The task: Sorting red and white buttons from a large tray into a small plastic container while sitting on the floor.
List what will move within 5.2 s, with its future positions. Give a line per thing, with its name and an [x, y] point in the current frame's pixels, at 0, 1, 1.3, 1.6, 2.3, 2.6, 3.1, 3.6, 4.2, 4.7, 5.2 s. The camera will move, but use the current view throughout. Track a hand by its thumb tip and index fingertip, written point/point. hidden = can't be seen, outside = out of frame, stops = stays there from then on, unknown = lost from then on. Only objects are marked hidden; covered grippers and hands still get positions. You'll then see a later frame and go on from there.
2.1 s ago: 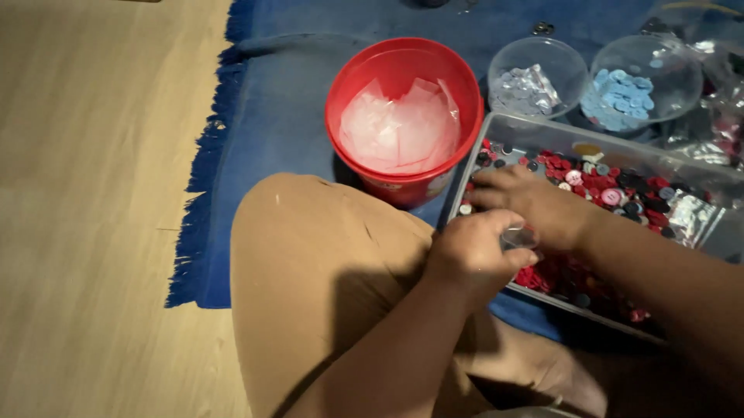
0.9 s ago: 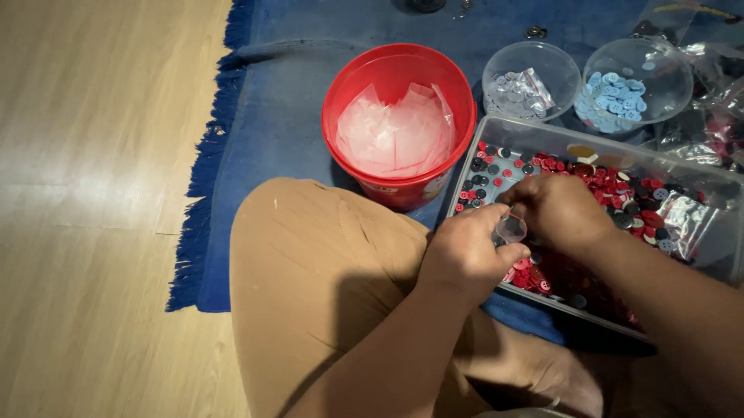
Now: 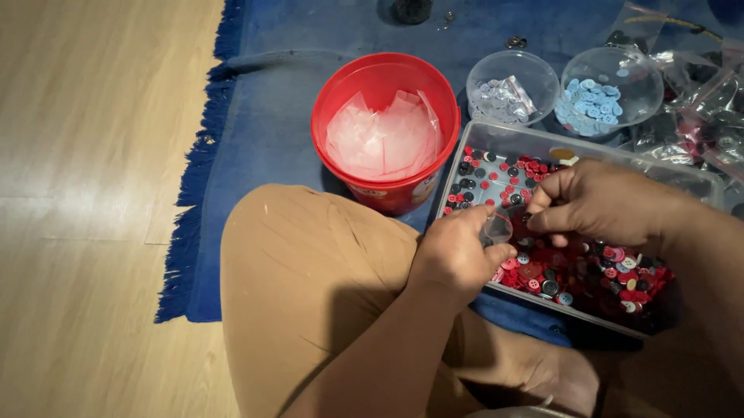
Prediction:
left hand: [504, 254]/[493, 214] [488, 253]/[490, 232] [503, 258]/[492, 230] [486, 244]/[489, 225] [491, 238]/[489, 226] [492, 241]/[490, 220] [493, 247]/[488, 222] [496, 249]/[489, 227] [486, 238]/[485, 211] [490, 239]/[487, 214] [488, 251]/[488, 228]
right hand: [534, 229]/[540, 231] [506, 238]/[492, 234] [508, 241]/[503, 239] [508, 241]/[506, 239] [550, 246]/[541, 227] [552, 228]/[549, 227] [571, 212]/[555, 213] [518, 229]/[504, 225] [526, 238]/[524, 235] [510, 228]/[512, 224] [508, 223]/[502, 228]

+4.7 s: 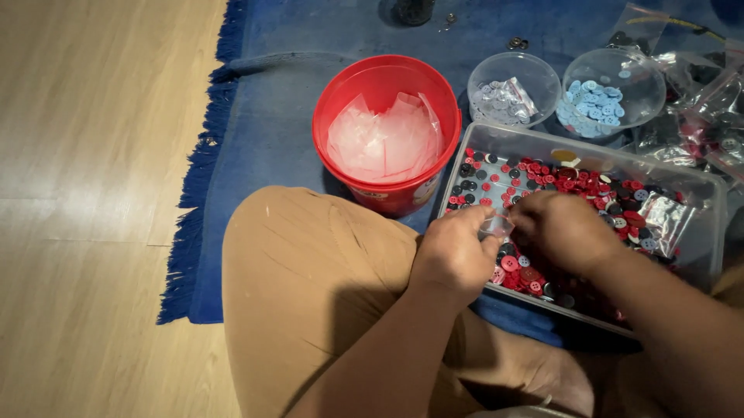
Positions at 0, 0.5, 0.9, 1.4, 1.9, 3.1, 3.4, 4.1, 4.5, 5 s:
black button: hidden hidden hidden hidden [555, 200] [502, 212] [498, 227] hidden hidden hidden
left hand: [494, 240]/[491, 214] [493, 252]/[493, 228] [493, 241]/[492, 219] [492, 241]/[494, 218] [493, 242]/[492, 219] [494, 252]/[494, 226] [496, 252]/[497, 234] [491, 242]/[494, 223] [491, 241]/[496, 233] [504, 250]/[504, 228]
right hand: [514, 228]/[516, 225] [512, 224]/[507, 229] [549, 206]/[546, 202] [543, 208]/[539, 216] [566, 188]/[558, 203] [519, 211]/[509, 212] [520, 236]/[512, 240] [500, 183]/[487, 164] [483, 217]/[459, 196] [555, 218]/[560, 223]

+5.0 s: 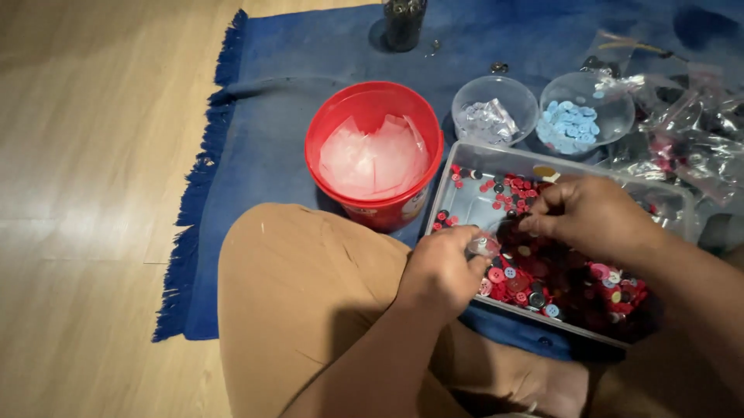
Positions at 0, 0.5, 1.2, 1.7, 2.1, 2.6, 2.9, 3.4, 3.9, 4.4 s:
black button: hidden [519, 228] [502, 229] [476, 250] hidden hidden hidden hidden hidden hidden
black button: hidden hidden hidden hidden hidden hidden [491, 231] [542, 190] [483, 244] hidden
left hand: [482, 261]/[482, 240] [484, 267]/[484, 241] [482, 267]/[488, 243] [479, 265]/[483, 248] [480, 256]/[478, 234] [482, 263]/[483, 241] [477, 264]/[479, 242] [474, 260]/[469, 234] [481, 270]/[480, 248] [477, 253]/[472, 227]
right hand: [529, 228]/[534, 233] [530, 237]/[527, 239] [519, 230]/[513, 235] [494, 256]/[492, 261] [500, 209]/[486, 190] [507, 235]/[497, 230] [508, 233]/[502, 240] [559, 188]/[548, 184] [499, 248]/[488, 250] [495, 247]/[493, 238]

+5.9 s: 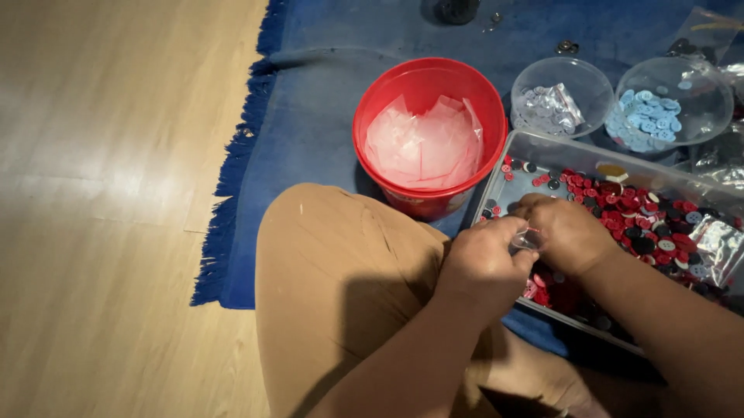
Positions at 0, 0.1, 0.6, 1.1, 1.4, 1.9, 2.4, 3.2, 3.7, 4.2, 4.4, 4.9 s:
small clear zip bag: [525, 240] [526, 241] [533, 239] [535, 251] [525, 249] [526, 238] [504, 206] [528, 234] [523, 235] [523, 238] [526, 241] [530, 245]
left hand: [530, 254]/[531, 240] [531, 253]/[529, 242] [531, 254]/[527, 228] [536, 265]/[537, 250] [533, 258]/[531, 249] [539, 248]/[534, 233] [525, 220]/[507, 189] [548, 252]/[533, 238] [551, 248]/[533, 232] [547, 262]/[538, 242] [550, 266]/[535, 247] [550, 268]/[536, 249]
right hand: [524, 239]/[518, 231] [525, 236]/[516, 228] [543, 226]/[535, 221] [566, 261]/[552, 258] [542, 262]/[537, 255] [565, 232]/[551, 232] [602, 237]/[582, 233] [579, 211]/[590, 204] [607, 210]/[588, 205] [570, 224]/[564, 218] [570, 224]/[560, 216] [552, 231]/[543, 235]

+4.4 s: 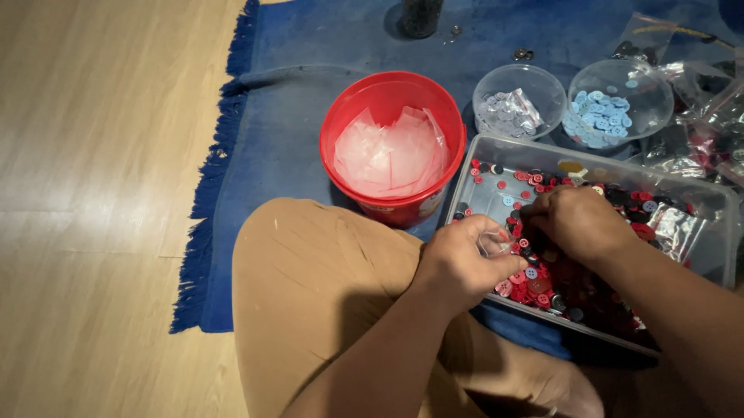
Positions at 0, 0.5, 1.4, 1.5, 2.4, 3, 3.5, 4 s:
small clear zip bag: [494, 243] [498, 246] [489, 238] [484, 236] [476, 232] [491, 244] [491, 251] [480, 236]
black button: hidden hidden hidden hidden hidden [543, 227] [491, 246] hidden
left hand: [517, 265]/[503, 248] [517, 267]/[505, 249] [513, 249]/[501, 234] [509, 242]/[498, 228] [499, 234]/[486, 222] [510, 254]/[501, 240] [506, 267]/[498, 249] [505, 241]/[490, 224]
right hand: [538, 223]/[529, 216] [517, 232]/[509, 235] [533, 208]/[527, 206] [546, 225]/[544, 229] [515, 255]/[512, 249] [553, 222]/[539, 215] [510, 253]/[500, 245] [498, 258]/[502, 250]

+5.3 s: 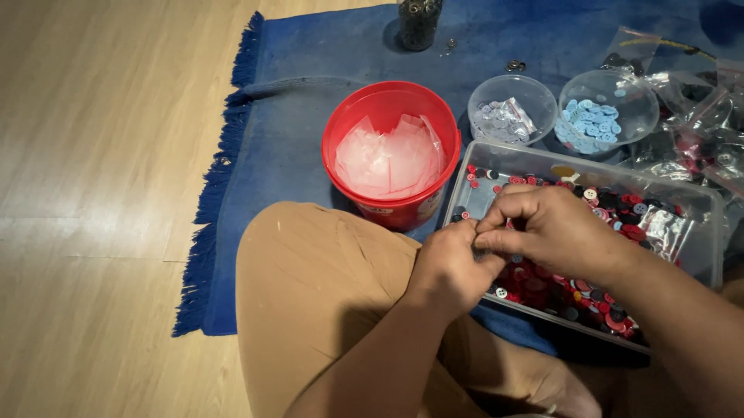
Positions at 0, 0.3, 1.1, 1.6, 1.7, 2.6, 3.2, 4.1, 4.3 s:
small clear zip bag: [478, 250] [472, 238] [514, 246] [512, 253] [508, 256] hidden hidden hidden hidden
small clear zip bag: hidden hidden hidden hidden hidden hidden [452, 115] [523, 251] [513, 265]
left hand: [494, 259]/[484, 248] [484, 255]/[484, 224] [502, 252]/[500, 243] [507, 258]/[501, 254] [500, 259]/[498, 262] [402, 190]/[396, 187] [431, 101]/[424, 122] [498, 255]/[503, 259] [506, 245]/[502, 245]
right hand: [486, 245]/[485, 240] [490, 251]/[478, 248] [536, 257]/[526, 229] [529, 260]/[530, 267] [525, 265]/[527, 272] [660, 161]/[676, 131] [594, 189]/[592, 177] [540, 222]/[537, 218] [537, 258]/[532, 264]

